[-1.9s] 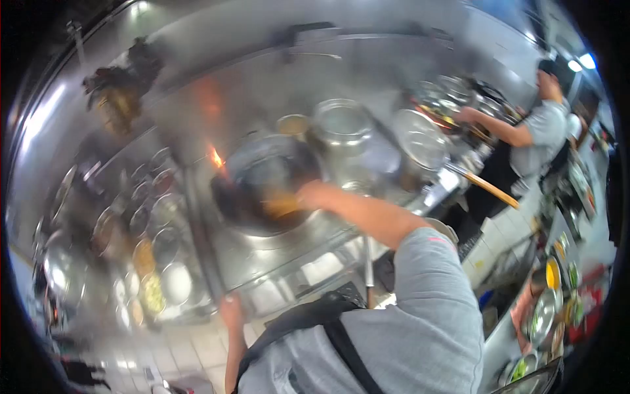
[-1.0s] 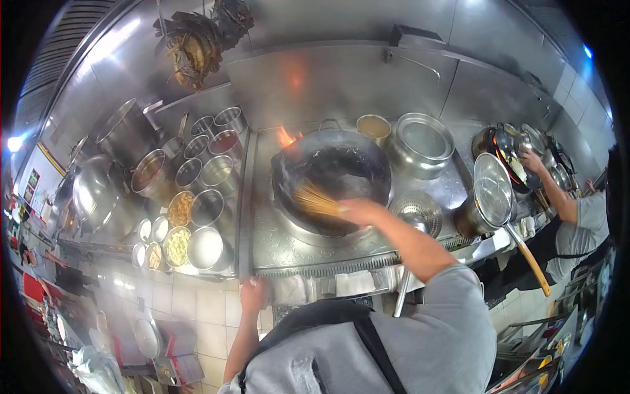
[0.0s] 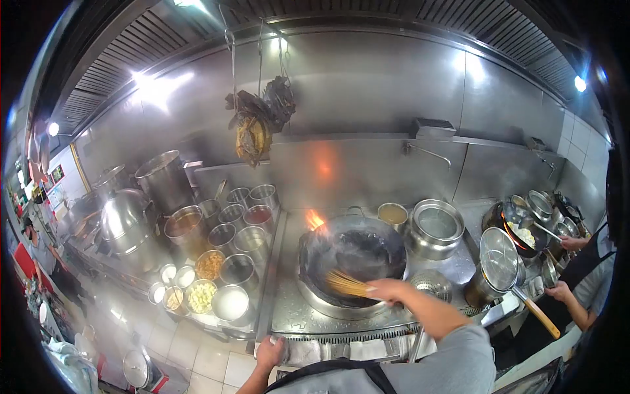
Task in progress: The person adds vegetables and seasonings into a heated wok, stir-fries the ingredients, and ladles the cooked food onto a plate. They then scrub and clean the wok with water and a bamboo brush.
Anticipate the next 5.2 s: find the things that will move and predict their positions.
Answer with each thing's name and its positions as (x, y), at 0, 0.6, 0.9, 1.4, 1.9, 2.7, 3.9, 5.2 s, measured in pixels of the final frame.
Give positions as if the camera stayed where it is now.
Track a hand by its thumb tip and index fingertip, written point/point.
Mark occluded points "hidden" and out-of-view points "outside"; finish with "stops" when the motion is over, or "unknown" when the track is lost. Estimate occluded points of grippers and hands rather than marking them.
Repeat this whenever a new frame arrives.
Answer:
bamboo wok brush: (352, 287) (362, 281) (334, 250) (393, 245) (350, 250) (432, 296) (365, 266) (291, 326)
black wok: (353, 259) (353, 259) (353, 259) (353, 259) (356, 265) (338, 255) (354, 261) (354, 260)
small white cloth: (273, 345) (273, 345) (277, 346) (352, 309) (348, 319) (320, 322) (347, 312) (275, 349)
left hand: (283, 338)/(270, 338) (284, 338)/(271, 338) (283, 339)/(272, 339) (343, 294)/(352, 298) (352, 317)/(349, 311) (315, 313)/(329, 311) (345, 302)/(342, 300) outside
right hand: (367, 297)/(365, 287) (376, 289)/(374, 281) (337, 264)/(339, 263) (407, 255)/(407, 243) (362, 261)/(358, 259) (439, 326)/(438, 311) (384, 266)/(376, 252) (390, 357)/(396, 346)

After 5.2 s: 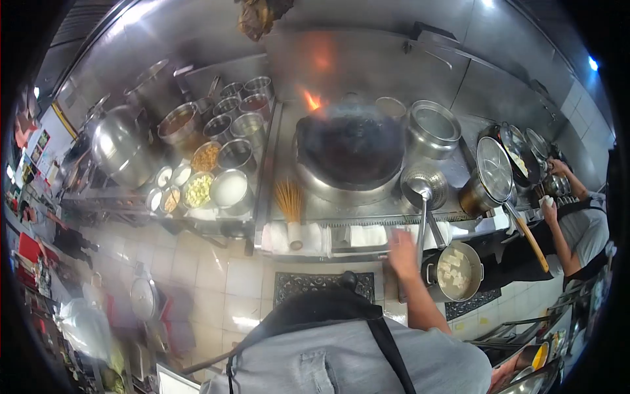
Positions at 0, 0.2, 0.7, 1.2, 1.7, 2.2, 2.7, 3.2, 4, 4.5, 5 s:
long steel ladle: (422, 227) (423, 230) (279, 159) (197, 123) (304, 133) (374, 241) (392, 362) (365, 382) (426, 335) (450, 305) (475, 302)
small steel bowl: hidden hidden hidden hidden hidden outside outside outside (405, 291) (370, 245) (370, 167)
meat and scallion pieces: hidden hidden hidden hidden hidden hidden outside outside (396, 291) (357, 249) (358, 171)
left hand: (251, 335)/(240, 336) (256, 351)/(250, 351) (271, 285)/(266, 281) (249, 351)/(244, 353) (230, 297)/(226, 289) (256, 238)/(254, 241) (351, 379)/(355, 378) outside (385, 276)/(379, 274) (341, 247)/(343, 245) (343, 175)/(344, 174)
right hand: (391, 241)/(397, 231) (408, 260)/(411, 262) (292, 209)/(293, 208) (201, 127)/(204, 130) (316, 156)/(309, 156) (350, 257)/(350, 251) (344, 383)/(348, 381) outside (401, 350)/(399, 351) (446, 309)/(440, 315) (479, 325)/(473, 318)

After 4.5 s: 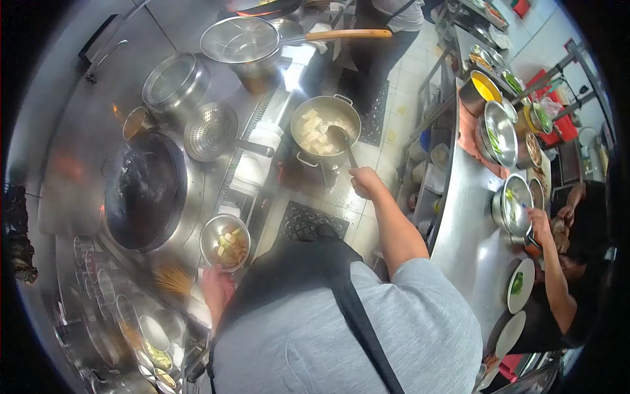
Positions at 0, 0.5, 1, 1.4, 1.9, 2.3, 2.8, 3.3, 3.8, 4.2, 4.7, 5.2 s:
long steel ladle: (350, 158) (358, 137) (207, 159) (147, 180) (163, 155) (202, 141) (314, 242) (251, 240) (166, 212) (163, 191) (152, 181) (173, 185)
small steel bowl: (224, 242) (145, 215) (127, 200) (112, 218) (116, 189) (132, 189) (416, 285) (466, 358) hidden hidden hidden hidden
meat and scallion pieces: (230, 247) (152, 219) (154, 199) (157, 200) (159, 202) (159, 202) (159, 202) (159, 202) (157, 201) (154, 193) stops
left hand: (219, 268)/(219, 264) (149, 242)/(148, 240) (133, 208)/(132, 207) (126, 228)/(126, 228) (126, 211)/(124, 214) (137, 208)/(136, 207) (366, 263)/(374, 251) (306, 266)/(299, 266) (271, 321)/(270, 321) (290, 316)/(290, 317) (279, 308)/(280, 309) (286, 317)/(288, 318)
right hand: (349, 170)/(352, 180) (386, 156)/(372, 160) (256, 172)/(234, 185) (171, 187)/(170, 195) (192, 173)/(191, 172) (235, 170)/(230, 165) (335, 306)/(325, 283) (310, 301)/(294, 279) (191, 218)/(191, 214) (190, 199)/(190, 198) (170, 185)/(171, 181) (196, 193)/(196, 191)

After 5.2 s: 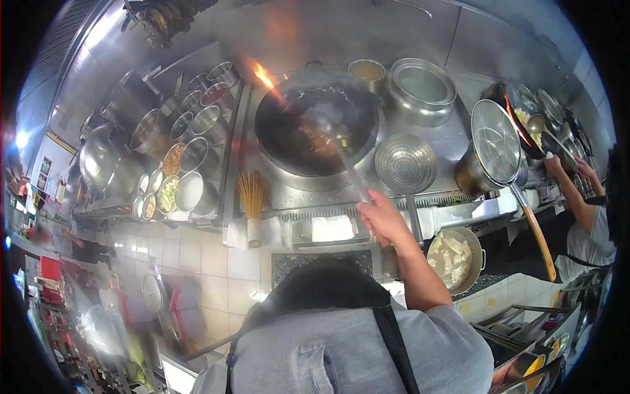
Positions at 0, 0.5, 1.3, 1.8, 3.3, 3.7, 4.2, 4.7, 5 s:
long steel ladle: (351, 175) (362, 169) (146, 297) (127, 280) (119, 249) (123, 259) (125, 264) (124, 227) (219, 176)
small metal spoon: hidden hidden (130, 217) hidden (130, 191) (140, 199) (128, 204) hidden hidden
left hand: (268, 306)/(267, 307) (259, 296)/(258, 297) (148, 298)/(152, 302) (127, 298)/(134, 298) (114, 263)/(121, 266) (118, 276)/(126, 276) (124, 279)/(130, 281) (130, 231)/(135, 229) (192, 235)/(200, 218)
right hand: (357, 206)/(357, 202) (373, 215)/(377, 200) (144, 216)/(146, 218) (125, 204)/(130, 202) (138, 174)/(140, 178) (148, 185)/(150, 190) (138, 191)/(139, 193) (134, 259)/(135, 263) (214, 232)/(230, 220)

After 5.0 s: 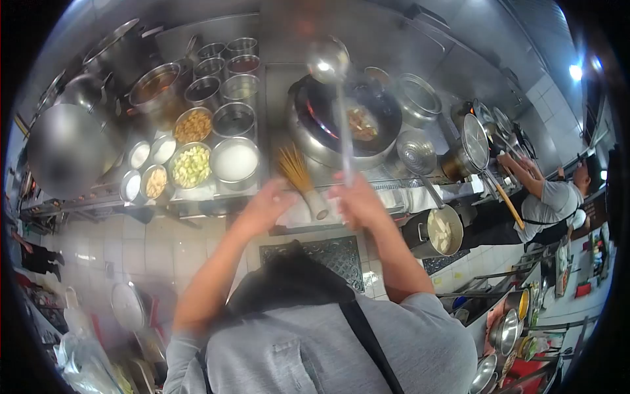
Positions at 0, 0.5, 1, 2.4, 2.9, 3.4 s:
long steel ladle: (344, 133) (340, 131) (293, 133) (268, 83) (223, 91) (220, 77)
left hand: (295, 198)/(285, 182) (302, 203)/(287, 197) (262, 299)/(264, 283) (249, 298)/(245, 298) (217, 303)/(215, 305) (209, 272)/(206, 278)
right hand: (332, 191)/(340, 180) (355, 176)/(350, 173) (313, 156)/(306, 156) (283, 105)/(277, 104) (237, 111)/(236, 113) (225, 94)/(227, 96)

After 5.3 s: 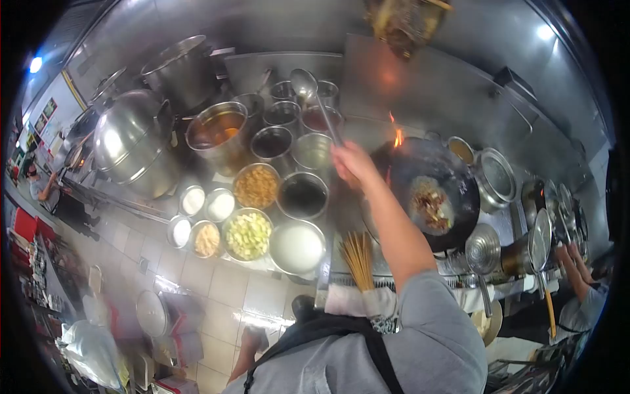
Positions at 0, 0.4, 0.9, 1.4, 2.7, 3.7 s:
long steel ladle: (328, 123) (285, 99) (292, 97) (397, 166) (457, 264) (473, 262)
left hand: (262, 331)/(255, 332) (237, 355)/(233, 360) (236, 332)/(228, 335) (260, 351)/(253, 344) (282, 338)/(278, 336) (327, 364)/(321, 357)
right hand: (334, 151)/(334, 152) (286, 116)/(289, 121) (291, 113)/(293, 119) (411, 196)/(396, 192) (457, 296)/(457, 296) (478, 291)/(471, 286)

